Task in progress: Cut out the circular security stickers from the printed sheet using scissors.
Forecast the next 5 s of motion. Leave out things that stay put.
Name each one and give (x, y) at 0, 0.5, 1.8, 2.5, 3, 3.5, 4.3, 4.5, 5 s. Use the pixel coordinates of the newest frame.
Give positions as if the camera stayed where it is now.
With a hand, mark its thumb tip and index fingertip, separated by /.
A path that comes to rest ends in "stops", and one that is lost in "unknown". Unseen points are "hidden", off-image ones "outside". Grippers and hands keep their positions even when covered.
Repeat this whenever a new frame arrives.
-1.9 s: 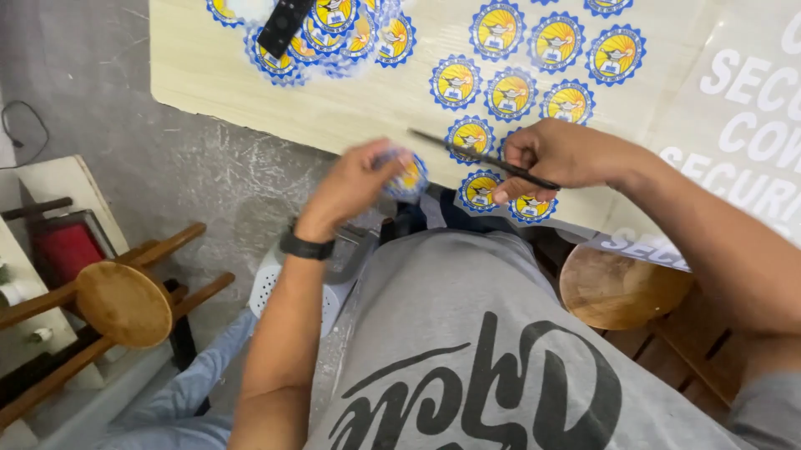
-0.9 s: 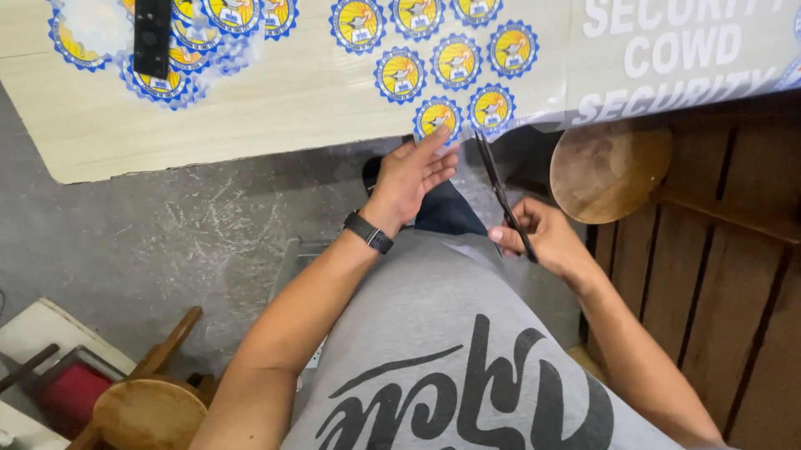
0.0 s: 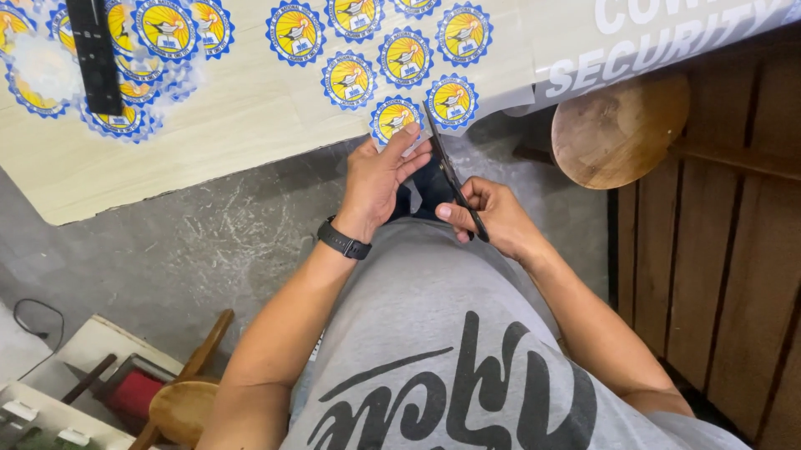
black scissors: (449, 170) (452, 174) (487, 144) (503, 132) (495, 122) (490, 100) (469, 94) (469, 93) (463, 90)
clear sheet of printed round stickers: (382, 53) (386, 59) (407, 57) (420, 57) (430, 56) (414, 45) (423, 15) stops
round blue and yellow sticker: (397, 121) (398, 120) (413, 138) (426, 145) (428, 154) (424, 162) (440, 164) (441, 163) (428, 174)
left hand: (417, 122)/(414, 129) (419, 121)/(418, 130) (426, 130)/(424, 141) (429, 132)/(429, 141) (418, 142)/(421, 145) (417, 149)/(424, 148) (432, 154)/(442, 150) (433, 154)/(442, 147) (411, 161)/(420, 159)
right hand: (438, 210)/(454, 211) (439, 212)/(458, 213) (500, 180)/(519, 174) (525, 167)/(539, 151) (524, 151)/(537, 133) (534, 118)/(540, 95) (518, 90)/(520, 61) (517, 90)/(520, 60) (516, 91)/(515, 51)

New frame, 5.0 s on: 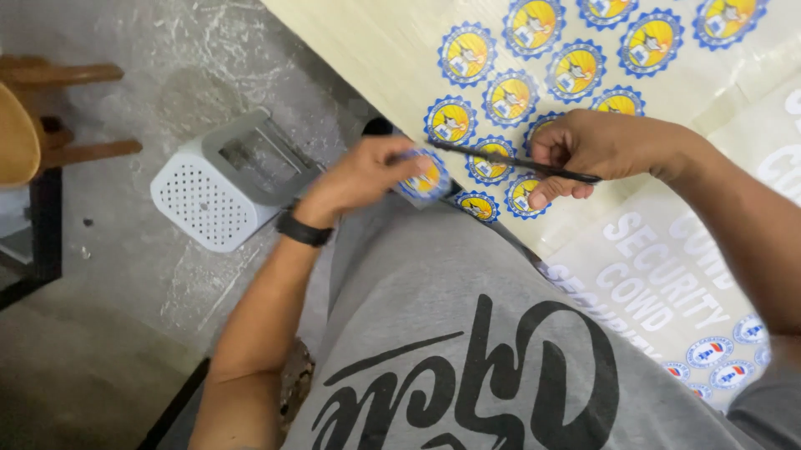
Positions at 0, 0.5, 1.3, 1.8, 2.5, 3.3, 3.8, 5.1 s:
black scissors: (508, 160) (578, 122) (536, 247) (436, 259) (448, 230) (490, 262) (499, 247) (520, 222)
clear sheet of printed round stickers: (557, 87) (535, 90) (500, 116) (494, 100) (491, 99) (480, 106) (478, 107) (487, 125)
round blue and yellow sticker: (477, 207) (477, 207) (476, 180) (479, 177) (475, 179) (465, 188) (458, 189) (445, 194)
right hand: (532, 204)/(560, 182) (538, 166)/(586, 182) (488, 267)/(513, 281) (407, 283)/(416, 282) (414, 241)/(417, 256) (470, 287)/(485, 299) (493, 281)/(504, 288) (527, 266)/(547, 266)

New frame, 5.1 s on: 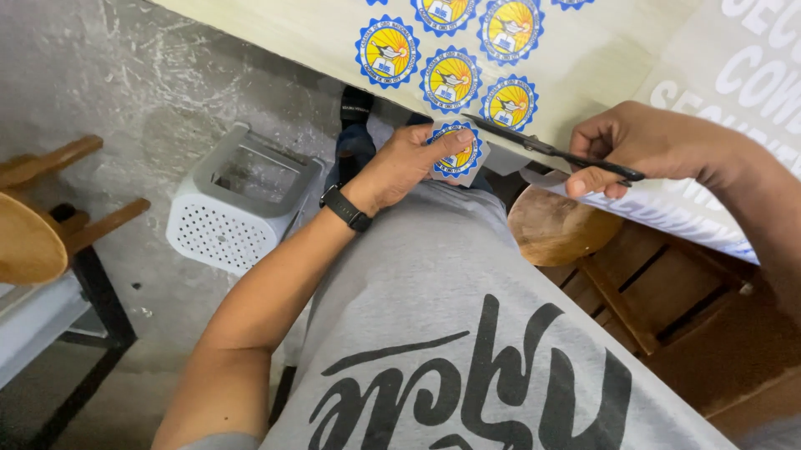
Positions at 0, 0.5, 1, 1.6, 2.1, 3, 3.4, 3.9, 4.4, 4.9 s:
black scissors: (546, 149) (560, 131) (564, 126) (539, 125) outside (555, 14) (596, 27) (547, 61) (456, 51) (512, 68)
clear sheet of printed round stickers: (476, 53) (493, 54) (510, 56) (511, 61) outside outside outside (456, 26) (422, 15) (450, 24)
round blue and yellow sticker: (454, 149) (459, 153) (472, 160) (469, 169) hidden hidden hidden hidden hidden hidden
round blue and yellow sticker: (387, 53) (387, 53) (387, 53) (387, 53) (387, 53) (387, 53) (387, 53) (386, 39) (361, 85) (388, 74)
left hand: (467, 136)/(478, 138) (471, 137)/(484, 133) (486, 148)/(499, 138) (486, 158)/(496, 149) unknown
right hand: (568, 194)/(591, 187) (596, 175)/(619, 152) (603, 169)/(629, 142) (585, 170)/(611, 131) (562, 79)/(620, 54) (515, 69)/(581, 46) (535, 75)/(600, 67) (524, 103)/(572, 84) (439, 111)/(484, 92) (460, 95)/(504, 109)

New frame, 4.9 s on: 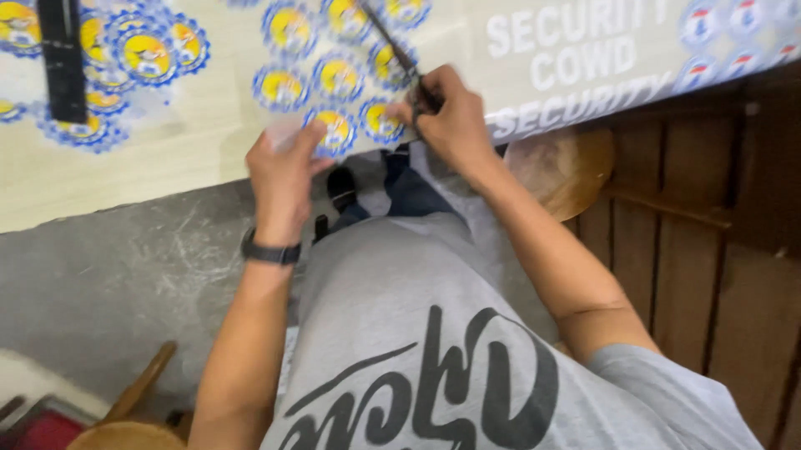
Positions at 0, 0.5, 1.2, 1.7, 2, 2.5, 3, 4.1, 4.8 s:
black scissors: (407, 65) (413, 179) (389, 147) (392, 153) (390, 153) (392, 151) (394, 151) (414, 118) (420, 112)
clear sheet of printed round stickers: (344, 69) (365, 53) (384, 57) (386, 63) (386, 66) (387, 67) (385, 70) (353, 37) (357, 20)
round blue and yellow sticker: (329, 131) (342, 91) (344, 100) (344, 102) (344, 103) (348, 108) (348, 112) (344, 126) (348, 123)
left hand: (316, 121)/(306, 116) (338, 85)/(326, 86) (349, 95)/(323, 83) (348, 98)/(324, 87) (349, 100)/(324, 91) (354, 105)/(331, 97) (353, 109)/(333, 99) (344, 104)/(348, 122) (343, 102)/(352, 124)
right hand: (386, 108)/(424, 95) (412, 205)/(430, 216) (380, 180)/(409, 195) (380, 186)/(408, 197) (379, 189)/(407, 199) (378, 185)/(407, 196) (382, 187)/(409, 195) (433, 148)/(453, 141) (444, 144)/(457, 133)

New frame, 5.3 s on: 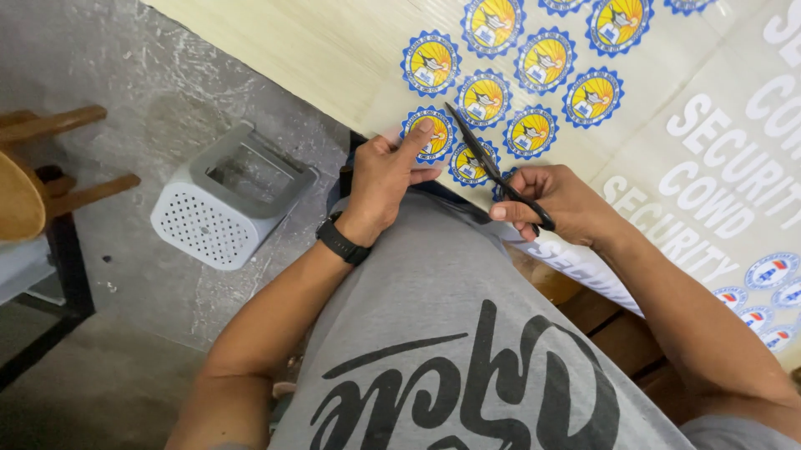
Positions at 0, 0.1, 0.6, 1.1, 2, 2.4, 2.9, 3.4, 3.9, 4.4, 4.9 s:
black scissors: (491, 169) (496, 164) (522, 125) (532, 117) (483, 124) (491, 84) (523, 63) (481, 169) (473, 145) (470, 136) (540, 117)
clear sheet of printed round stickers: (526, 85) (528, 77) (523, 47) (552, 36) (562, 57) (565, 75) (510, 101) stops
round blue and yellow sticker: (428, 134) (427, 134) (437, 129) (447, 139) (448, 143) (420, 154) (419, 109) (427, 71) (425, 84) (424, 90) (309, 10)
left hand: (436, 120)/(428, 135) (436, 117)/(430, 135) (437, 121)/(448, 123) (447, 130)/(459, 131) (455, 129)/(454, 142) (435, 147)/(425, 136) (439, 114)/(433, 100) (442, 68)/(378, 66) (443, 82)/(382, 80) (443, 88)/(380, 80) (332, 13)/outside
right hand: (492, 218)/(507, 211) (502, 211)/(517, 204) (550, 169)/(575, 153) (572, 158)/(584, 141) (502, 168)/(518, 158) (486, 148)/(516, 129) (457, 115)/(490, 107) (453, 217)/(480, 212) (446, 198)/(474, 197) (444, 194)/(475, 191) (499, 166)/(530, 174)

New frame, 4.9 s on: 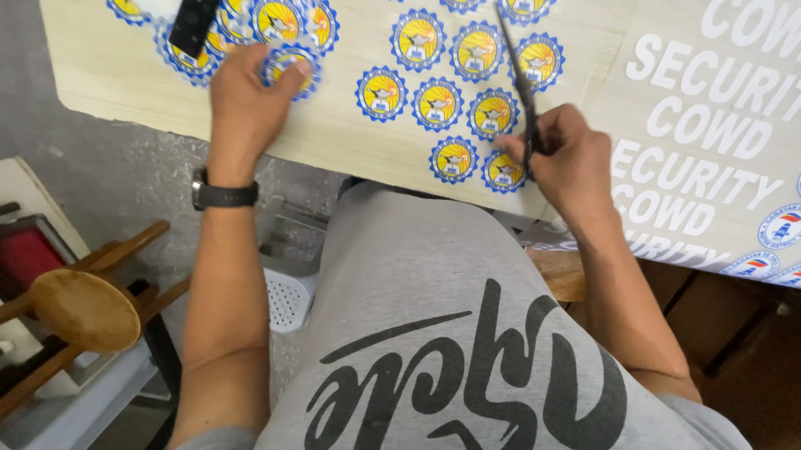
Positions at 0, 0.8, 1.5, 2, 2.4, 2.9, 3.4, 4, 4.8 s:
black scissors: (522, 87) (504, 137) (463, 243) (459, 221) (458, 221) (460, 217) (470, 217) (500, 209) (504, 200)
clear sheet of printed round stickers: (466, 75) (426, 128) (453, 147) (451, 147) (454, 145) (454, 144) (438, 140) (432, 135) (425, 127)
round blue and yellow sticker: (290, 72) (257, 70) hidden hidden hidden hidden hidden hidden hidden
left hand: (308, 67)/(275, 53) (407, 164)/(406, 186) (458, 164)/(459, 159) (450, 163)/(451, 158) (451, 164)/(453, 157) (447, 170)/(446, 164) (440, 158)/(435, 163) (442, 167)/(439, 169) (440, 174)/(439, 176)
right hand: (500, 147)/(532, 144) (480, 174)/(511, 167) (442, 265)/(459, 279) (434, 244)/(451, 259) (430, 244)/(451, 260) (430, 242)/(450, 257) (453, 251)/(467, 257) (498, 247)/(515, 248) (512, 239)/(526, 230)

